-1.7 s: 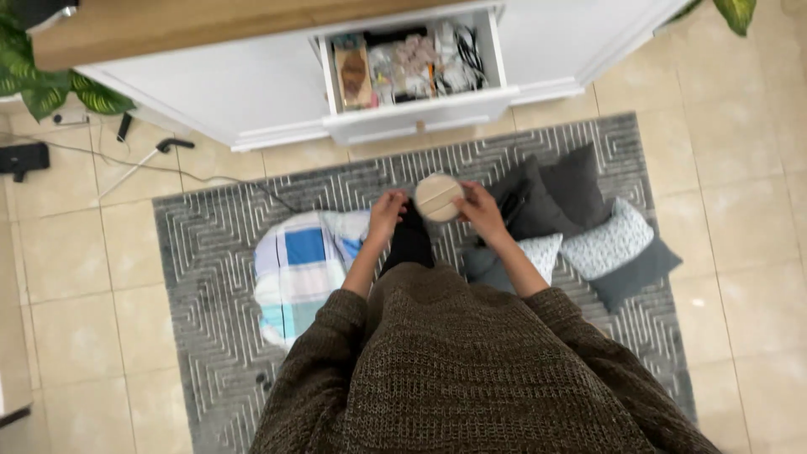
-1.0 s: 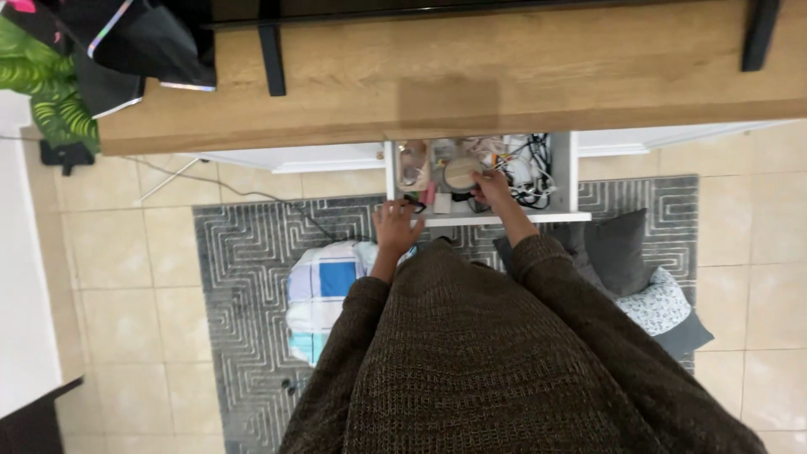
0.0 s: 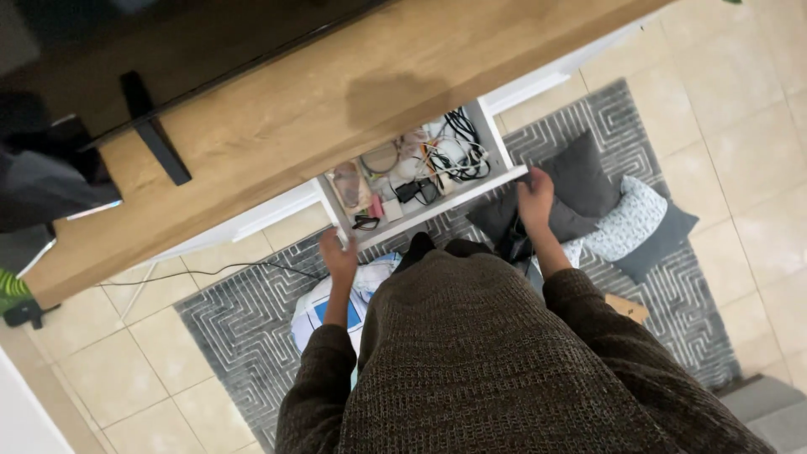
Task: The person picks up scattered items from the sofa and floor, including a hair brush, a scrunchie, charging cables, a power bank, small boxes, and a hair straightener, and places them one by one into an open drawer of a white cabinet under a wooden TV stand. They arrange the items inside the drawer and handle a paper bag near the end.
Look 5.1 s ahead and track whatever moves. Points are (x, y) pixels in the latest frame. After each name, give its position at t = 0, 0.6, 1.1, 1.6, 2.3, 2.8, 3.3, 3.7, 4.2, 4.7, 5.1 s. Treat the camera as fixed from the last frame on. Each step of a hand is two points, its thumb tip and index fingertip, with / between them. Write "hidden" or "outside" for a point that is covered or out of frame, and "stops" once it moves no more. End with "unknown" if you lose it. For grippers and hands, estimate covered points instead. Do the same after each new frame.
white drawer full of cables: (416, 177) (417, 172) (414, 166) (406, 151) (391, 145) (391, 133) stops
left hand: (353, 230)/(334, 221) (334, 237)/(340, 231) (318, 223)/(334, 215) (298, 205)/(328, 201) (286, 184)/(311, 163) (334, 173)/(370, 158) (523, 279)/(524, 294) (566, 367)/(559, 378) (639, 370)/(631, 376) (621, 381)/(614, 376) (588, 355)/(597, 341)
right hand: (520, 182)/(532, 166) (471, 173)/(463, 175) (466, 156)/(461, 159) (469, 127)/(449, 135) (470, 101)/(434, 109) (535, 207)/(519, 208) (504, 449)/(497, 442) outside outside (597, 420)/(595, 419) (553, 373)/(562, 377)

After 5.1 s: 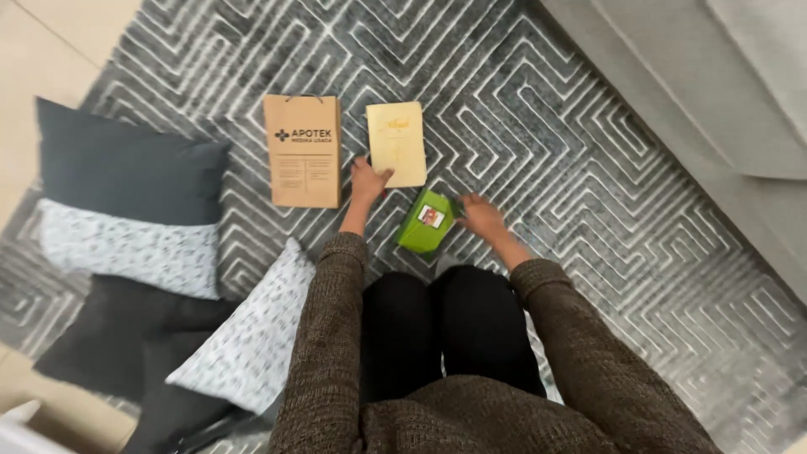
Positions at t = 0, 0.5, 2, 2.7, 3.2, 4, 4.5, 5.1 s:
pale yellow book: (397, 144) (402, 141) outside outside outside outside outside outside
green book: (426, 222) (419, 229) outside outside outside outside outside outside
left hand: (396, 169)/(366, 156) (407, 161)/(389, 155) outside outside outside outside outside outside
right hand: (456, 222)/(461, 192) (435, 231)/(447, 215) outside outside outside outside outside outside

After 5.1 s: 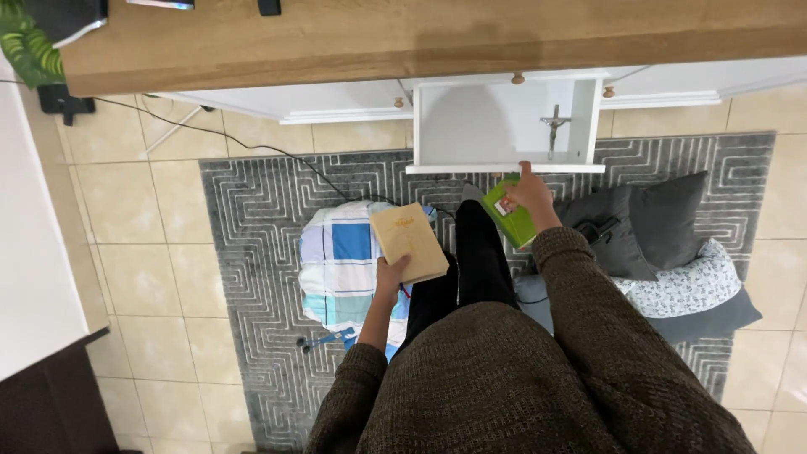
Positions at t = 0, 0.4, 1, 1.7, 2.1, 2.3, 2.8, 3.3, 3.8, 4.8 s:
pale yellow book: (409, 243) (409, 251) (461, 196) (514, 126) (503, 127) (518, 128) (511, 139) (508, 151) (512, 140) (519, 117)
green book: (511, 211) (516, 222) (537, 240) (563, 188) (540, 178) (550, 190) (552, 173) (554, 156) (522, 150) (528, 139)
left hand: (407, 256)/(396, 256) (404, 265)/(394, 263) (437, 218)/(432, 195) (491, 136)/(491, 133) (481, 132)/(482, 123) (498, 136)/(498, 125) (498, 149)/(486, 122) (500, 152)/(495, 147) (505, 141)/(503, 144) (476, 192)/(485, 174)
right hand: (505, 187)/(524, 163) (509, 196)/(525, 173) (553, 211)/(550, 209) (574, 168)/(586, 161) (556, 165)/(565, 163) (567, 177)/(574, 175) (569, 163)/(580, 162) (575, 147)/(577, 143) (534, 127)/(537, 121) (507, 247)/(519, 236)

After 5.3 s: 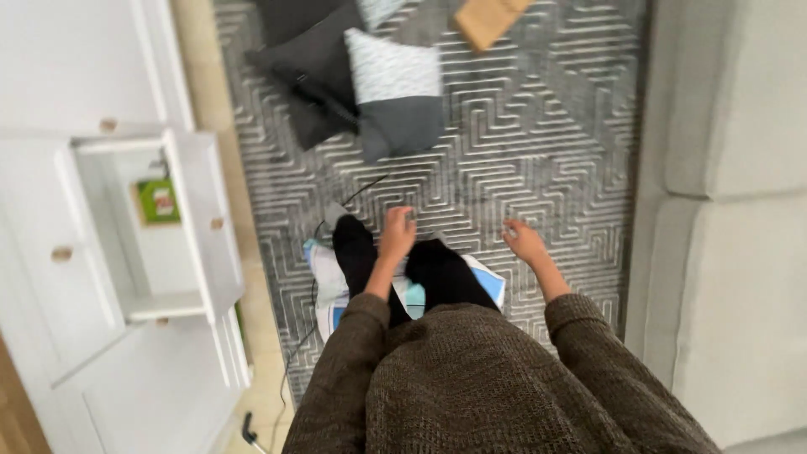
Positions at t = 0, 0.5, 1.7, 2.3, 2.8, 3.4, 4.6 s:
brown paper pharmacy bag: (490, 19) (490, 19) (486, 17) (492, 2) (516, 26) (454, 217) (237, 261)
left hand: (412, 222)/(410, 208) (509, 138)/(511, 135) (471, 14)/outside (492, 19)/(476, 6) (524, 5)/outside (465, 265)/(449, 263) (232, 352)/(218, 364)
right hand: (499, 230)/(501, 216) (554, 179)/(557, 167) (499, 27)/(497, 19) (527, 13)/outside (592, 5)/outside (509, 194)/(503, 197) (166, 273)/(177, 279)

